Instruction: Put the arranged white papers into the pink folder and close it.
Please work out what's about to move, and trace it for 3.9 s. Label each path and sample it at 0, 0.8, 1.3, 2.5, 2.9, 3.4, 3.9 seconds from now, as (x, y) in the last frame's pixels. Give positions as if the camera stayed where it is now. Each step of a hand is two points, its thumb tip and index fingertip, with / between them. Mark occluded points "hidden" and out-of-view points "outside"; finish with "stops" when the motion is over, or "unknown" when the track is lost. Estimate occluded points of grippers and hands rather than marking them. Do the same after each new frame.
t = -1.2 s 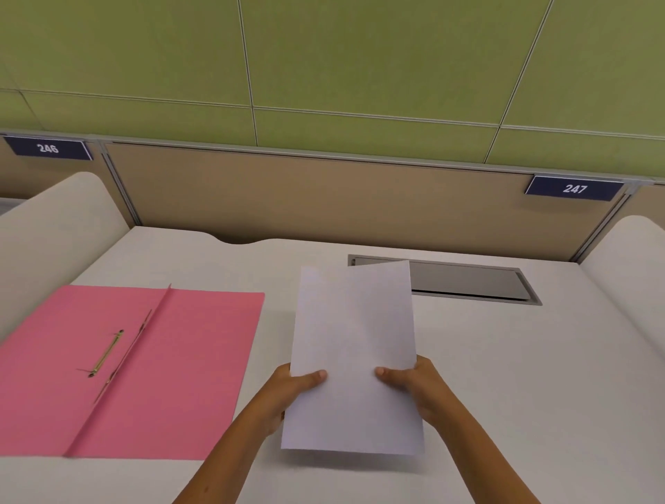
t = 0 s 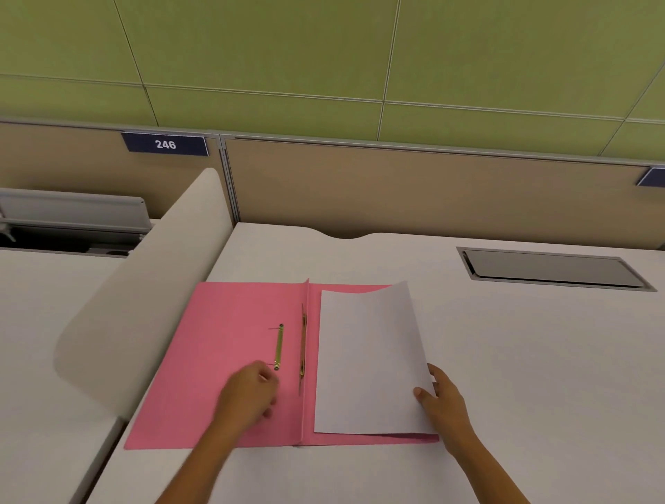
stack of white papers: (372, 361) (399, 364) (396, 363) hidden hidden hidden hidden
pink folder: (304, 362) (336, 361) (333, 362) (391, 366) (390, 368) (408, 304) (418, 278)
left hand: (269, 380)/(272, 381) (264, 369)/(253, 346) (238, 369)/(189, 378) (366, 400)/(340, 365) (352, 390)/(343, 380) (371, 320)/(362, 308) (387, 285)/(383, 282)
right hand: (420, 390)/(423, 367) (449, 391)/(457, 373) (445, 390)/(455, 374) (441, 395)/(455, 397) (441, 412)/(451, 398) (463, 332)/(466, 318) (465, 291)/(467, 281)

